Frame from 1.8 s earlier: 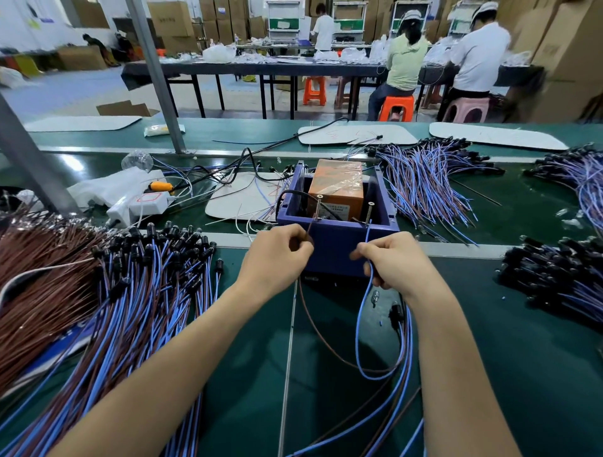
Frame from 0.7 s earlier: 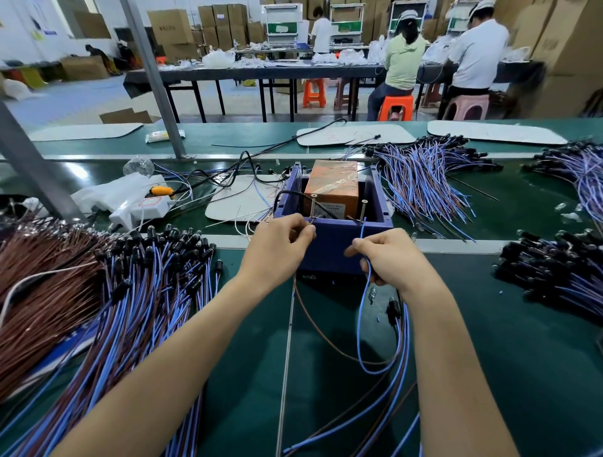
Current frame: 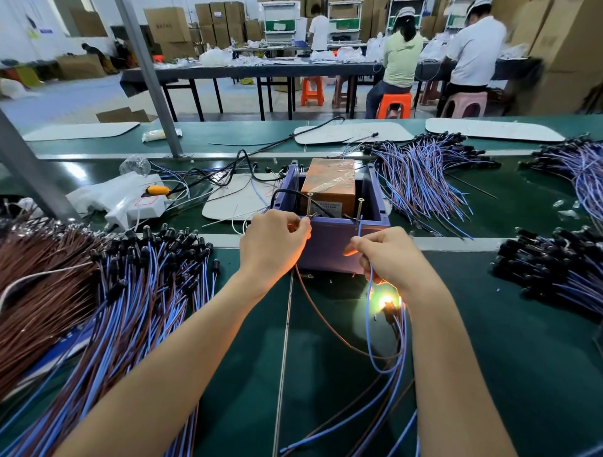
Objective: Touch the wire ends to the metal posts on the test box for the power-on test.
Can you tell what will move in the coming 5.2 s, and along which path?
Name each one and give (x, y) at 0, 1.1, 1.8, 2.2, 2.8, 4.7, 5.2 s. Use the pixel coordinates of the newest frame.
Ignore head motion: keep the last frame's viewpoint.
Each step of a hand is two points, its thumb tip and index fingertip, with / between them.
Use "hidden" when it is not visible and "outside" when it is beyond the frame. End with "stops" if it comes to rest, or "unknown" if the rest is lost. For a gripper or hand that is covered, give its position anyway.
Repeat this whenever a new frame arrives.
blue and brown wired lamp socket: (380, 365) (393, 357) (372, 405) (372, 405) (372, 405) hidden hidden
blue and brown wired lamp socket: hidden hidden (247, 334) (381, 343) (393, 337) (321, 177) (372, 353)
left hand: (304, 213)/(310, 236) (267, 286)/(261, 272) (277, 251)/(287, 188) (339, 310)/(378, 302) (327, 293)/(343, 297) (293, 133)/(314, 162) (304, 237)/(313, 254)
right hand: (352, 238)/(342, 255) (375, 307)/(392, 299) (348, 295)/(324, 323) (304, 302)/(280, 281) (369, 273)/(363, 263) unknown

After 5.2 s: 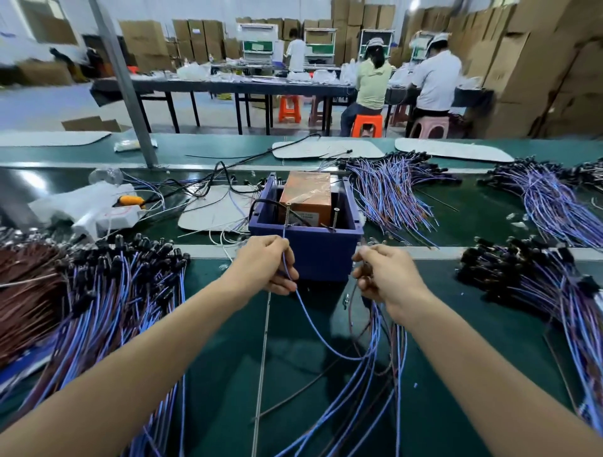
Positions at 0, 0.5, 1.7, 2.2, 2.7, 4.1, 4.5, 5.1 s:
blue and brown wired lamp socket: (349, 357) (340, 354) (318, 373) (344, 427) hidden hidden hidden hidden
left hand: (283, 246)/(291, 262) (284, 236)/(296, 254) (218, 328)/(259, 338) (296, 283)/(325, 279) (394, 263)/(380, 238) (186, 296)/(193, 280) unknown
right hand: (360, 248)/(354, 259) (336, 237)/(328, 251) (359, 295)/(376, 295) (363, 314)/(381, 322) (372, 315)/(379, 325) (305, 322)/(301, 337) unknown

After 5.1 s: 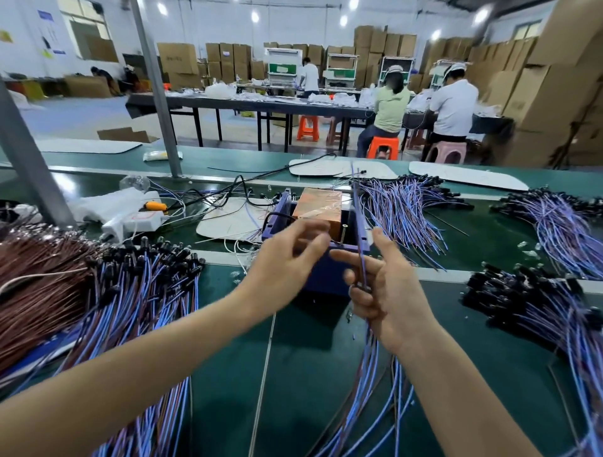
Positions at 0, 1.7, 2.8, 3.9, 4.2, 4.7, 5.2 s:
blue and brown wired lamp socket: (365, 283) (363, 317) (354, 352) (348, 353) (347, 352) (337, 352) (337, 363)
left hand: (327, 238)/(334, 230) (304, 261)/(306, 287) (297, 248)/(311, 260) (298, 247)/(312, 262) (296, 245)/(310, 264) (294, 240)/(300, 266) (300, 254)/(310, 274)
right hand: (365, 231)/(327, 256) (455, 242)/(449, 250) (341, 272)/(334, 277) (341, 276)/(332, 280) (342, 280)/(331, 276) (340, 275)/(332, 277) (339, 268)/(321, 287)

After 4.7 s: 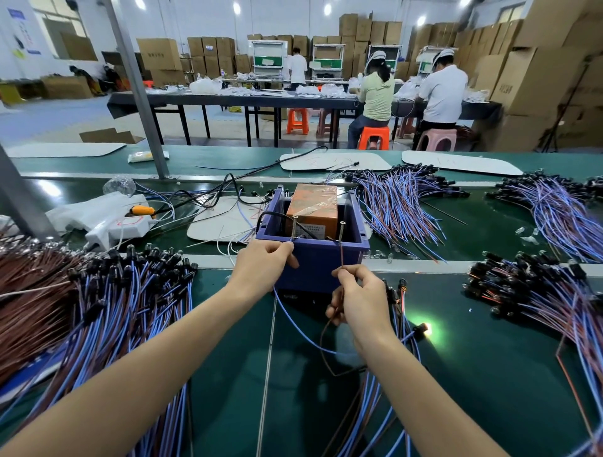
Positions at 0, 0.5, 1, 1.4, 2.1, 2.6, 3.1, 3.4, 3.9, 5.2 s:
blue and brown wired lamp socket: (341, 355) (342, 368) (348, 415) (343, 393) (321, 377) stops
blue and brown wired lamp socket: hidden hidden hidden hidden hidden (242, 229) (308, 274) (306, 282) (327, 282) (334, 325)
left hand: (290, 240)/(298, 267) (296, 255)/(308, 276) (258, 322)/(290, 337) (208, 312)/(219, 292) (159, 308)/(195, 281) (261, 240)/(273, 196) (254, 304)/(268, 309) (214, 272)/(216, 290) (298, 258)/(297, 254) (292, 250)/(302, 253)
right hand: (340, 275)/(331, 277) (339, 268)/(320, 288) (409, 320)/(418, 313) (382, 297)/(388, 267) (326, 375)/(323, 352) (275, 284)/(273, 267) (377, 246)/(376, 245) (410, 264)/(417, 257) (294, 273)/(291, 248) (337, 273)/(325, 269)

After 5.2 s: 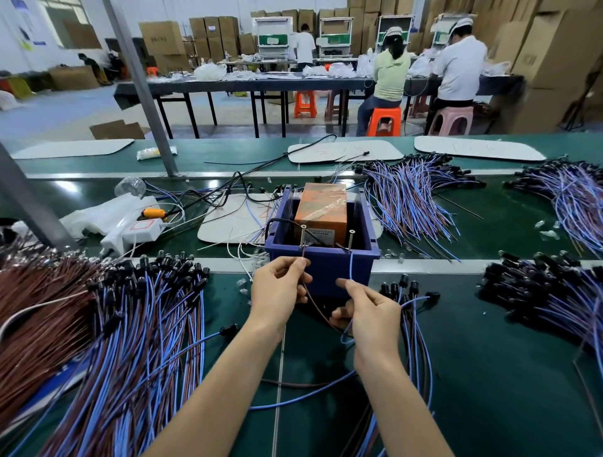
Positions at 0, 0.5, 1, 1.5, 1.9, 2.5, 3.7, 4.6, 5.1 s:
blue and brown wired lamp socket: (345, 335) (344, 336) (345, 345) (359, 342) hidden hidden hidden hidden hidden
blue and brown wired lamp socket: (168, 364) (168, 364) (187, 347) (206, 332) (219, 320) (355, 287) (360, 355) (352, 324) (315, 366)
left hand: (301, 258)/(311, 262) (298, 261)/(308, 264) (304, 294)/(309, 306) (243, 336)/(250, 324) (215, 325)/(235, 300) (362, 365)/(397, 369) (338, 242)/(354, 247) (316, 267)/(333, 272) (299, 192)/(320, 214)
right hand: (347, 282)/(335, 278) (348, 282)/(336, 279) (396, 261)/(355, 282) (398, 297)/(406, 287) (404, 312)/(400, 282) (372, 257)/(347, 254) (331, 319)/(335, 318) (357, 258)/(353, 263) (392, 213)/(384, 217)

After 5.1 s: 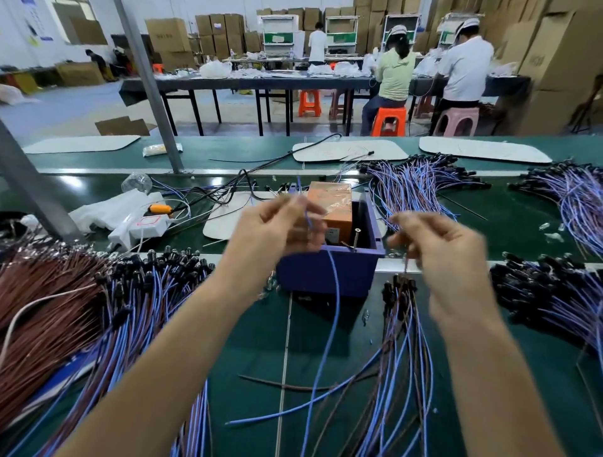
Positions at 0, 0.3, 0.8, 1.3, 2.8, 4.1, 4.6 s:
blue and brown wired lamp socket: (325, 358) (338, 375) (357, 399) (352, 385) (375, 397) hidden hidden

